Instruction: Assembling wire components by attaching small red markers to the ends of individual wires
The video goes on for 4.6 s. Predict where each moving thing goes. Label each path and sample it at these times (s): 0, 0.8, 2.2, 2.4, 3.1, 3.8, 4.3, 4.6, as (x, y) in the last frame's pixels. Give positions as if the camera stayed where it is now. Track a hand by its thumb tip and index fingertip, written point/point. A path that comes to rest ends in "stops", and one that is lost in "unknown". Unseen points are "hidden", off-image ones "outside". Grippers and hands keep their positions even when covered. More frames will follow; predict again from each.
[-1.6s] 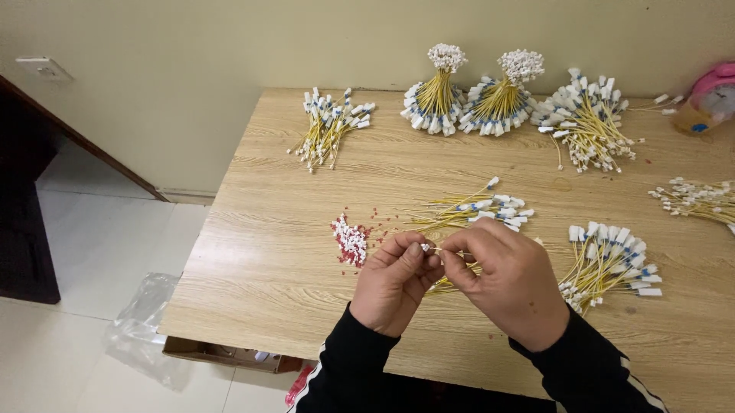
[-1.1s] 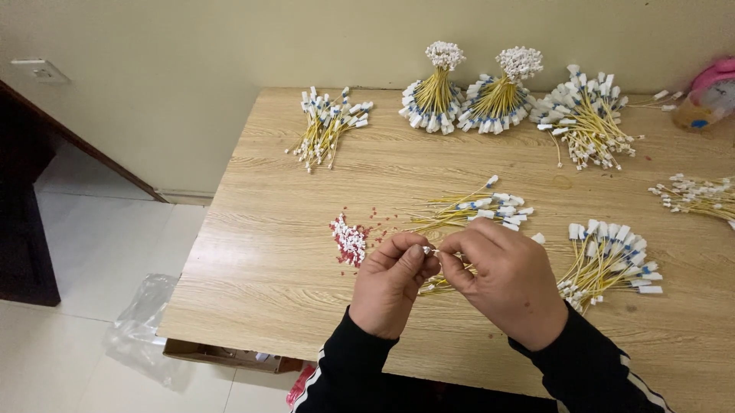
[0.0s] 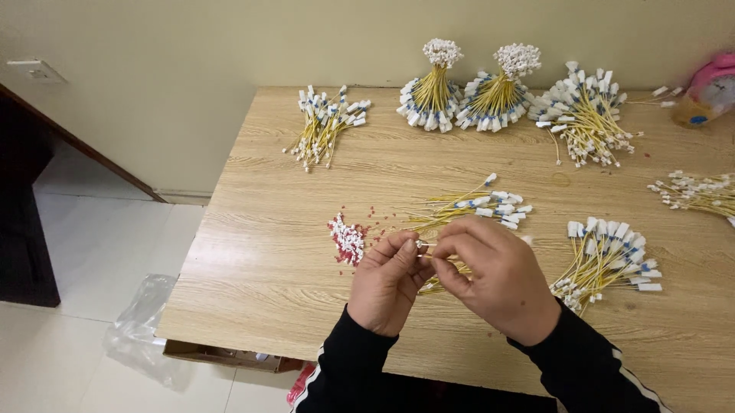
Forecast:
yellow wire with white plug: (469, 192) (469, 192) (471, 192) (467, 191) (480, 194) (515, 201) (500, 206) (485, 196)
left hand: (413, 246)/(412, 239) (415, 249)/(417, 241) (371, 241)/(371, 238) (385, 231)/(386, 231) (397, 244)/(398, 233) (504, 202)/(504, 187) (481, 219)/(482, 224) (453, 210)/(453, 217)
right hand: (435, 256)/(438, 253) (445, 241)/(447, 250) (490, 179)/(484, 173) (486, 181)/(484, 181) (480, 186)/(491, 190) (517, 215)/(530, 191) (503, 218)/(511, 181) (532, 183)/(539, 161)

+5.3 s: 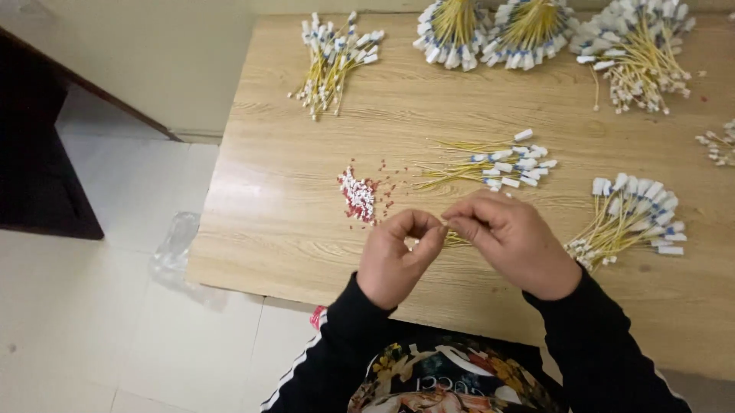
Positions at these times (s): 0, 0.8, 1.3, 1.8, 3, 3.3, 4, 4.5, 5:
yellow wire with white plug: (450, 224) (481, 223) (471, 224) (490, 217) (489, 212) (481, 210) (482, 209) (483, 209) (477, 212)
left hand: (440, 230)/(442, 230) (358, 223)/(359, 216) (371, 220)/(368, 216) (417, 204)/(411, 194) (448, 206)/(452, 194) (451, 207)/(452, 198) (438, 205)/(441, 198) stops
right hand: (450, 216)/(442, 221) (484, 231)/(484, 235) (473, 231)/(471, 232) (469, 218)/(470, 214) (477, 202)/(478, 211) (465, 202)/(471, 210) (464, 201)/(467, 210) (467, 202)/(474, 212) (462, 202)/(466, 214)

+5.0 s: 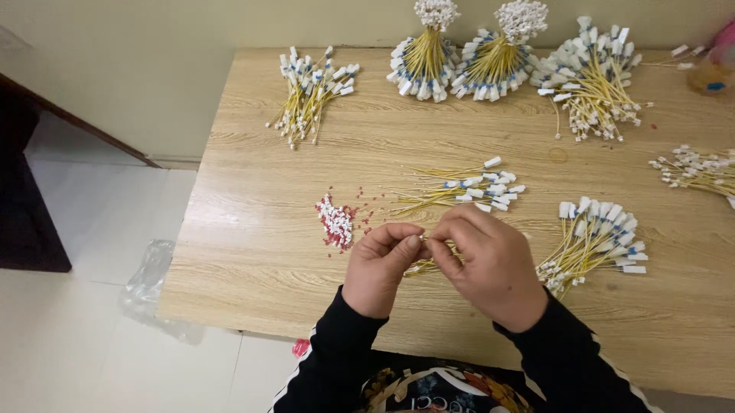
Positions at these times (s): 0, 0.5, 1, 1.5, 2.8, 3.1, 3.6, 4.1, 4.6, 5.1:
yellow wire with white plug: (464, 170) (464, 170) (464, 170) (463, 172) (434, 234) (418, 253) (427, 240) (424, 243) (440, 240) (448, 240)
left hand: (416, 238)/(418, 229) (409, 238)/(412, 232) (415, 235)/(416, 228) (407, 250)/(410, 247) (422, 238)/(425, 238) (409, 257)/(412, 259) (351, 244)/(343, 236) (369, 275)/(369, 265) (378, 229)/(379, 222) (410, 236)/(415, 227)
right hand: (432, 234)/(436, 246) (425, 235)/(427, 238) (427, 229)/(428, 229) (489, 167)/(484, 157) (439, 231)/(429, 230) (421, 252)/(426, 254) (430, 242)/(429, 242) (425, 245)/(424, 241) (426, 241)/(423, 241) (430, 235)/(435, 241)

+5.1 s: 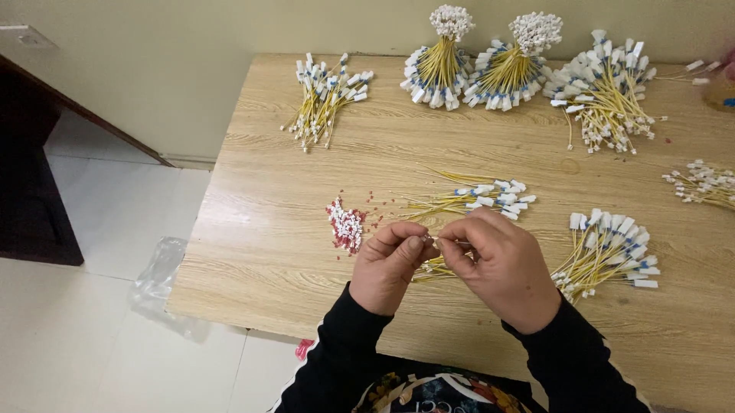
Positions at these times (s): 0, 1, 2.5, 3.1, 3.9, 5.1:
yellow wire with white plug: (457, 243) (456, 245) (448, 239) (457, 243) (456, 247) (452, 258)
small white connector: (426, 237) (423, 238) (425, 234) (424, 236) (424, 241) (415, 259)
left hand: (420, 239)/(424, 230) (421, 242)/(421, 227) (417, 238)/(421, 227) (417, 240)/(418, 230) (418, 245)/(419, 235) (410, 270)/(414, 263)
right hand: (440, 238)/(445, 244) (446, 235)/(445, 248) (436, 239)/(434, 238) (441, 237)/(446, 236) (441, 241)/(444, 246) (504, 206)/(505, 202)

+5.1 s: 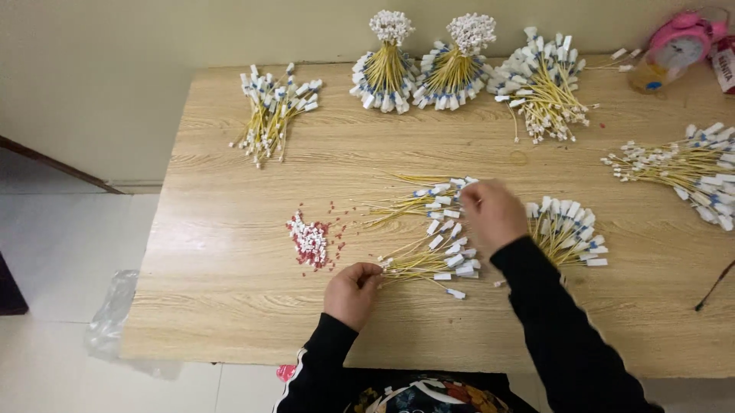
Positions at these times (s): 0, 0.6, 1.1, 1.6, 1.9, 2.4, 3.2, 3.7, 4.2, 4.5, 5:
yellow wire with white plug: hidden hidden (436, 185) (403, 207) (411, 237) (402, 248) (404, 255) (404, 251) (401, 254) (408, 255) (412, 258)
left hand: (378, 279)/(381, 272) (377, 272)/(379, 266) (379, 275)/(382, 269) (397, 232)/(374, 194) (405, 243)/(408, 239) (388, 259)/(387, 257) (325, 262)/(318, 256) (328, 255)/(319, 252) (369, 252)/(369, 240) (370, 257)/(374, 242) (372, 253)/(382, 243)
right hand: (462, 206)/(463, 201) (472, 180)/(469, 180) (474, 185)/(467, 179) (431, 208)/(439, 196) (427, 237)/(426, 236) (404, 250)/(403, 239) (408, 254)/(406, 250) (403, 255)/(402, 252) (391, 257)/(386, 251) (392, 260)/(390, 254) (395, 261)/(397, 262)

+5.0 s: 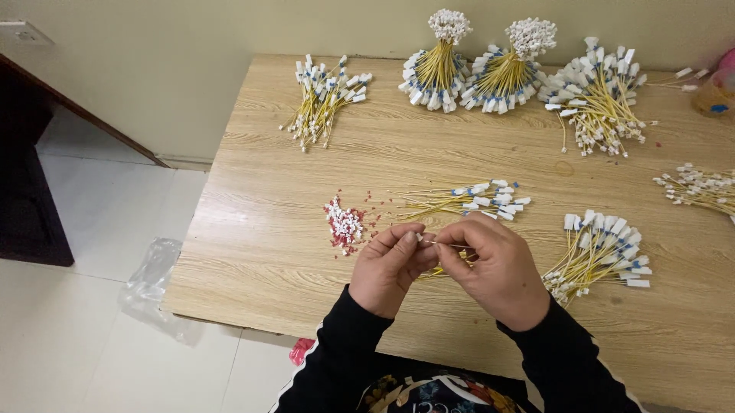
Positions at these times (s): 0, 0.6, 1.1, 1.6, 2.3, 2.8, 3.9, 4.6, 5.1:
yellow wire with white plug: hidden hidden hidden hidden hidden hidden hidden (448, 189) (453, 228)
small white connector: (418, 236) (423, 240) (428, 243) (428, 236) (422, 237) (426, 238) (414, 254) hidden hidden
left hand: (411, 237)/(421, 229) (415, 238)/(425, 236) (419, 242)/(428, 243) (416, 234)/(421, 229) (416, 236)/(420, 228) (420, 237)/(423, 227) (409, 258)/(409, 254) (439, 216)/(427, 190) (430, 235)/(428, 236)
right hand: (437, 244)/(440, 244) (437, 235)/(439, 245) (441, 238)/(442, 248) (438, 245)/(431, 240) (440, 243)/(446, 245) (450, 238)/(451, 247) (505, 178)/(504, 171) (480, 190)/(483, 188) (496, 233)/(489, 224)

